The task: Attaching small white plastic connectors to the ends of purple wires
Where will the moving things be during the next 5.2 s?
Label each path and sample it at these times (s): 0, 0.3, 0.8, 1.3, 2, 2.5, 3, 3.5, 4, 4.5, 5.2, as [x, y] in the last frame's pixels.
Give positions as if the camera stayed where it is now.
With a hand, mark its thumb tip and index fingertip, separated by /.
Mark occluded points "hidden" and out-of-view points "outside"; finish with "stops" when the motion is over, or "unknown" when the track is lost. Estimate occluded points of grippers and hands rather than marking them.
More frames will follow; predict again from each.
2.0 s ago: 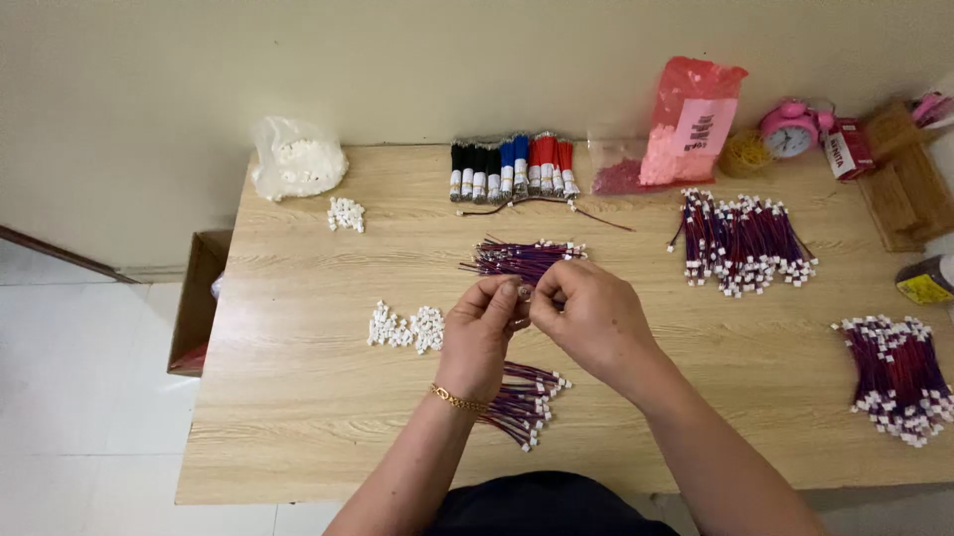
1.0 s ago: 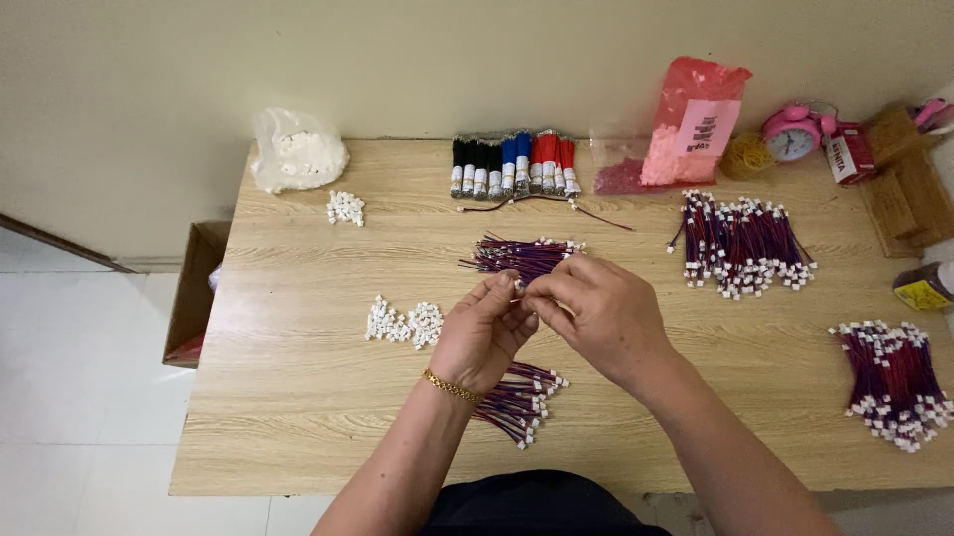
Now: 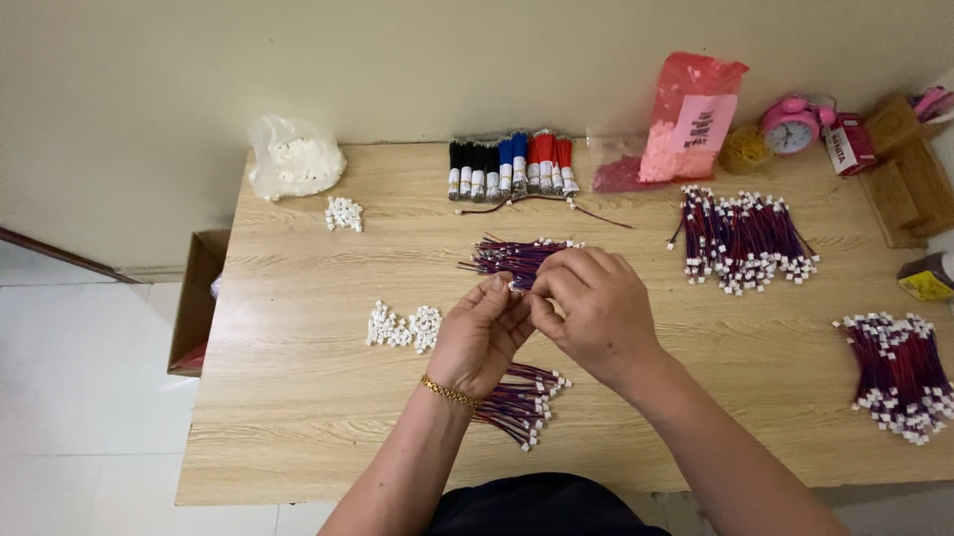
purple and red wire pair: [525, 292] [527, 291] [527, 287] [526, 293] [525, 376] stops
small white plastic connector: [513, 286] [517, 285] [517, 282] [505, 325] [494, 367] [490, 368] [485, 369] stops
purple and red wire pair: hidden hidden hidden hidden hidden [586, 267] [562, 294] [541, 307] [517, 305] [522, 302] [507, 366]
left hand: [501, 283]/[509, 278] [503, 282]/[514, 277] [508, 281]/[516, 281] [520, 291]/[524, 290] [484, 374]/[480, 370] [528, 301]/[525, 273] [556, 296]/[563, 292] [496, 319]/[499, 323] [511, 310]/[515, 315] [507, 304]/[513, 303] [498, 366]/[499, 363]
right hand: [544, 291]/[547, 298] [548, 286]/[551, 298] [550, 288]/[552, 296] [533, 301]/[543, 308] [597, 300]/[606, 287] [610, 276]/[608, 265] [570, 310]/[562, 286] [590, 297]/[595, 272] [527, 314]/[526, 311] [531, 310]/[536, 312] [516, 365]/[516, 362]

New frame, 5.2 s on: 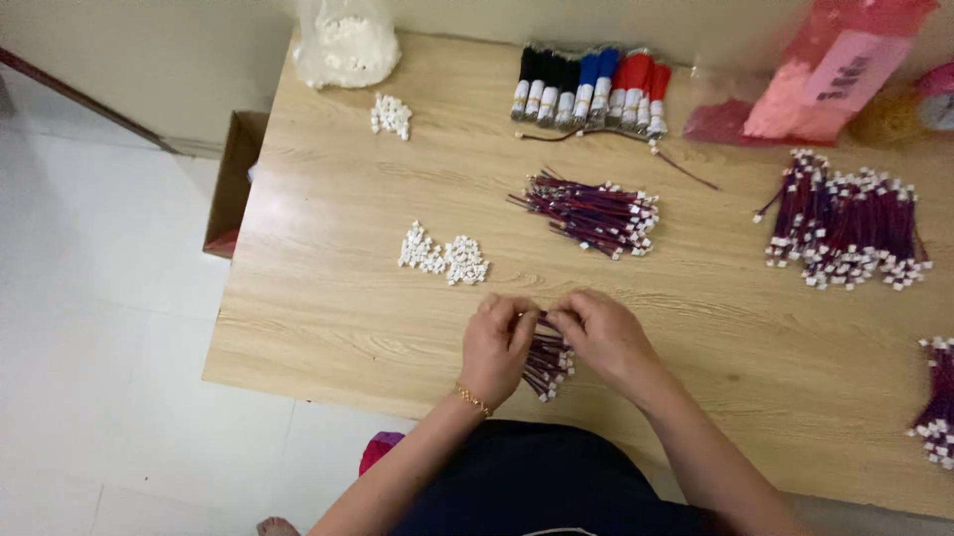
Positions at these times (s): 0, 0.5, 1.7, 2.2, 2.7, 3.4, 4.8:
purple and red wire pair: [543, 314] [557, 284] [569, 291] [568, 281] [579, 286] [581, 285] [591, 284]
small white plastic connector: hidden hidden [559, 281] [559, 270] [552, 261] [560, 265] [571, 275]
left hand: [533, 312]/[535, 309] [477, 250]/[475, 242] [554, 281]/[557, 278] [552, 271]/[560, 271] [549, 268]/[559, 250] [562, 277]/[561, 253] [567, 283]/[571, 266]
right hand: [553, 316]/[554, 312] [561, 287]/[560, 292] [577, 288]/[586, 293] [584, 275]/[580, 283] [588, 285]/[591, 291] [589, 287]/[594, 291] [601, 291]/[605, 296]

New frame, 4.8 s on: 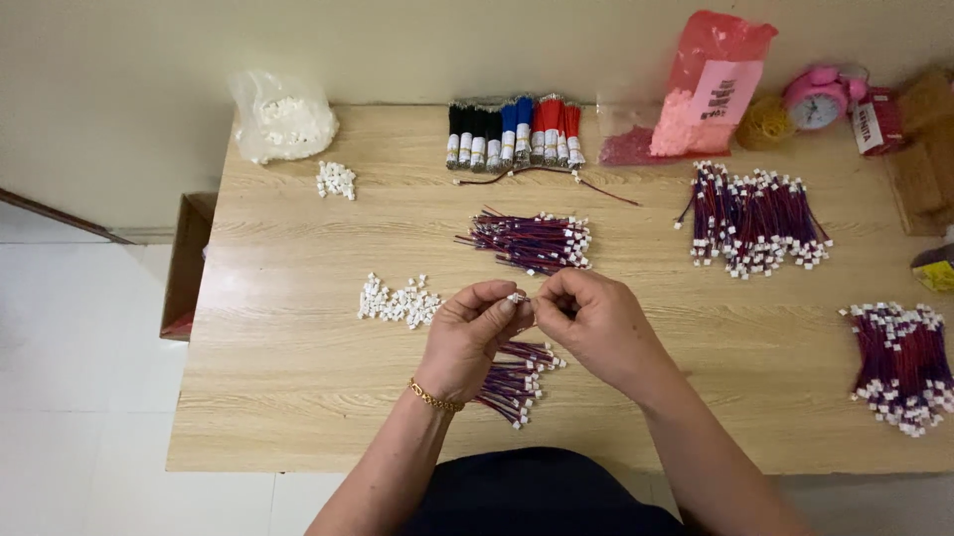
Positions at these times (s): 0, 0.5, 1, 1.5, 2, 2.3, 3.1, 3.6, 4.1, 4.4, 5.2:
purple and red wire pair: [531, 302] [534, 303] [529, 300] [523, 259] [526, 261] [529, 268] [511, 310] [520, 345] stops
small white plastic connector: [514, 298] [522, 300] [525, 294] [517, 254] [517, 256] [519, 264] [499, 314] [491, 336] [484, 336] stops
purple and red wire pair: hidden hidden hidden hidden hidden hidden hidden hidden [553, 227] [563, 233] [554, 274]
left hand: [512, 305]/[513, 290] [518, 305]/[520, 290] [517, 299]/[518, 288] [512, 263]/[515, 253] [508, 263]/[513, 254] [507, 272]/[513, 260] [506, 314]/[506, 305] [481, 352]/[485, 346] [499, 278]/[504, 260] [562, 237]/[571, 219] [510, 285]/[514, 289]
right hand: [536, 306]/[541, 310] [542, 304]/[548, 306] [532, 300]/[539, 302] [526, 261]/[526, 258] [526, 258]/[535, 259] [530, 265]/[538, 272] [516, 315]/[527, 318] [579, 254]/[579, 245] [572, 237]/[569, 231] [570, 237]/[566, 231] [603, 270]/[603, 258]

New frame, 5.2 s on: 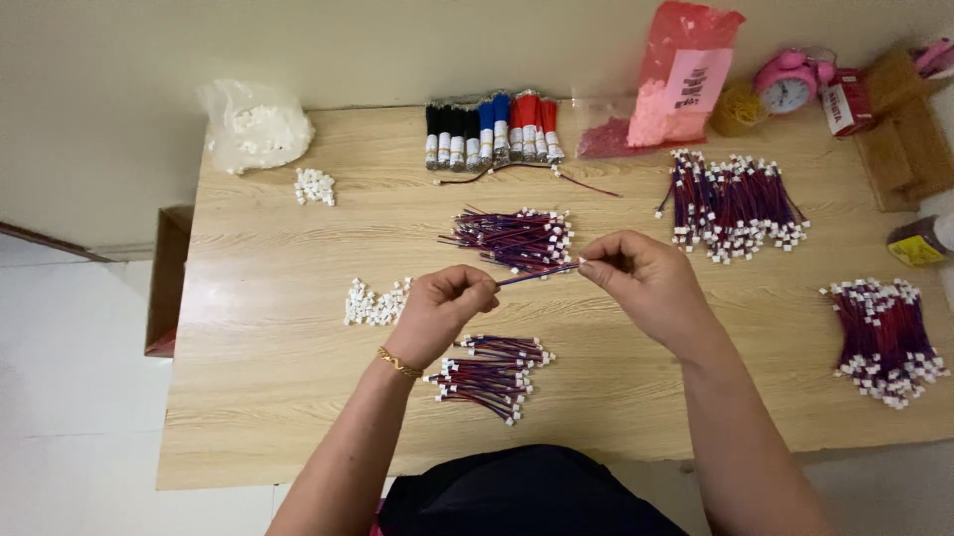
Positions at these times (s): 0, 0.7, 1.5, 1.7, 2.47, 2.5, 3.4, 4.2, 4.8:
purple and red wire pair: [535, 274] [501, 292] [498, 273] [504, 272] [498, 279] [496, 278] [491, 301] [487, 290] [492, 302]
left hand: [492, 287]/[497, 291] [491, 292]/[492, 295] [486, 275]/[490, 271] [493, 273]/[495, 270] [485, 276]/[485, 277] [483, 276]/[483, 277] [402, 293]/[400, 285] [441, 268]/[433, 259] [474, 294]/[482, 289]
right hand: [583, 268]/[583, 256] [511, 296]/[516, 298] [506, 282]/[513, 281] [513, 279]/[519, 279] [511, 280]/[506, 273] [511, 281]/[505, 275] [500, 306]/[503, 307] [492, 288]/[496, 289] [498, 303]/[502, 303]

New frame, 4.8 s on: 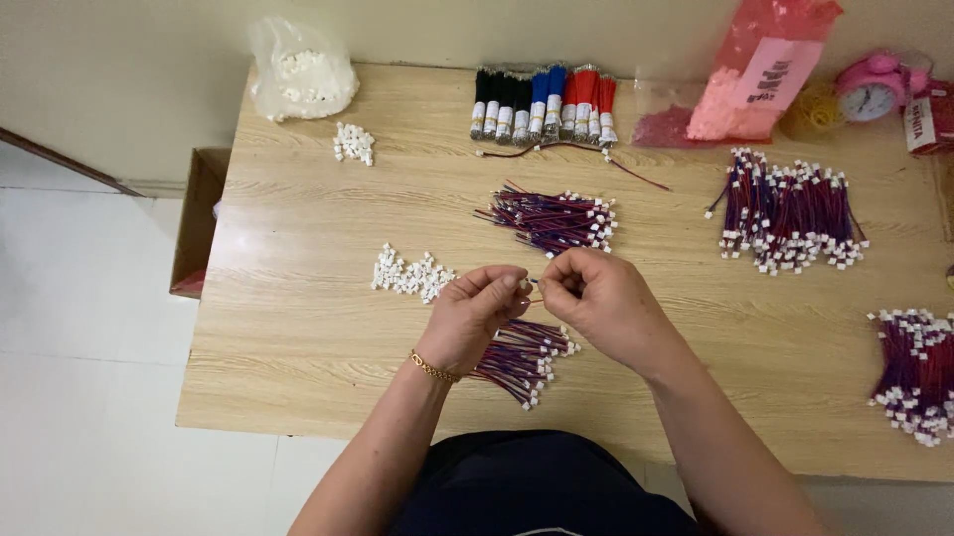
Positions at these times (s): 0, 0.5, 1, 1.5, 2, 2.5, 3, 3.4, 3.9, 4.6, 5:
left hand: [515, 277]/[523, 273] [520, 278]/[526, 280] [523, 280]/[524, 282] [510, 274]/[518, 267] [515, 278]/[523, 270] [523, 280]/[527, 273] [515, 272]/[521, 263] [519, 273]/[526, 265] [517, 274]/[524, 267] [520, 276]/[526, 269] [521, 296]/[525, 292]
right hand: [543, 290]/[547, 291] [544, 282]/[544, 285] [537, 287]/[543, 289] [546, 285]/[550, 288] [546, 290]/[549, 291] [545, 286]/[548, 290] [541, 278]/[533, 278] [549, 283]/[555, 286] [553, 282]/[557, 286] [554, 281]/[557, 286] [530, 303]/[542, 302]

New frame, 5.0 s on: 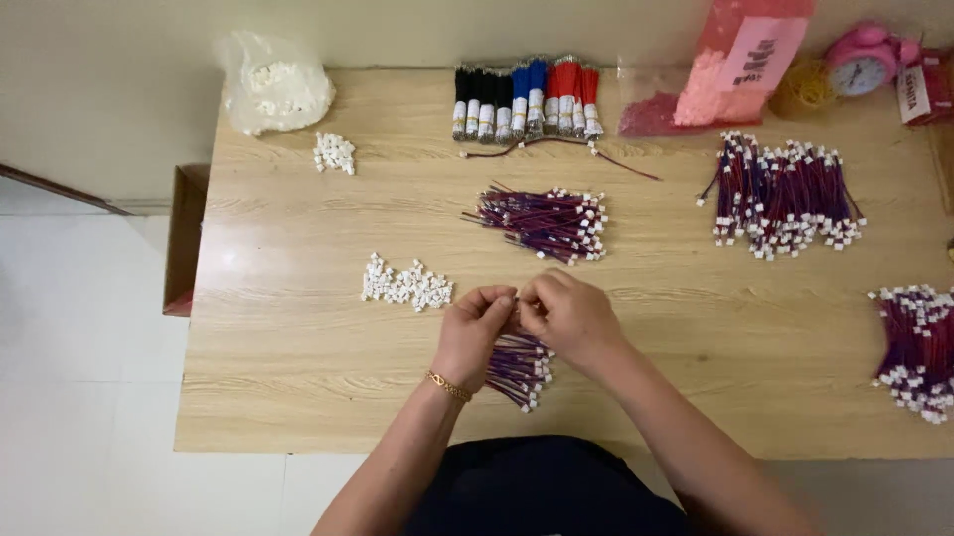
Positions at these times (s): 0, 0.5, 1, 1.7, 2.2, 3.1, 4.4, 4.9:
purple and red wire pair: [517, 301] [523, 328] stops
small white plastic connector: [514, 296] [489, 327] [496, 317] hidden hidden hidden hidden hidden
purple and red wire pair: hidden hidden hidden [570, 265] [592, 237] [517, 295] [525, 317] [526, 312]
left hand: [510, 298]/[514, 293] [484, 339]/[484, 329] [485, 319]/[487, 302] [565, 276]/[572, 269] [519, 285]/[531, 281] [508, 297]/[512, 297] [466, 297]/[467, 295] [423, 261]/[420, 265]
right hand: [518, 306]/[530, 304] [595, 232]/[596, 224] [588, 219]/[589, 211] [582, 275]/[583, 246] [623, 211]/[606, 224] [529, 296]/[527, 297] [530, 320]/[530, 319] [529, 315]/[527, 318]

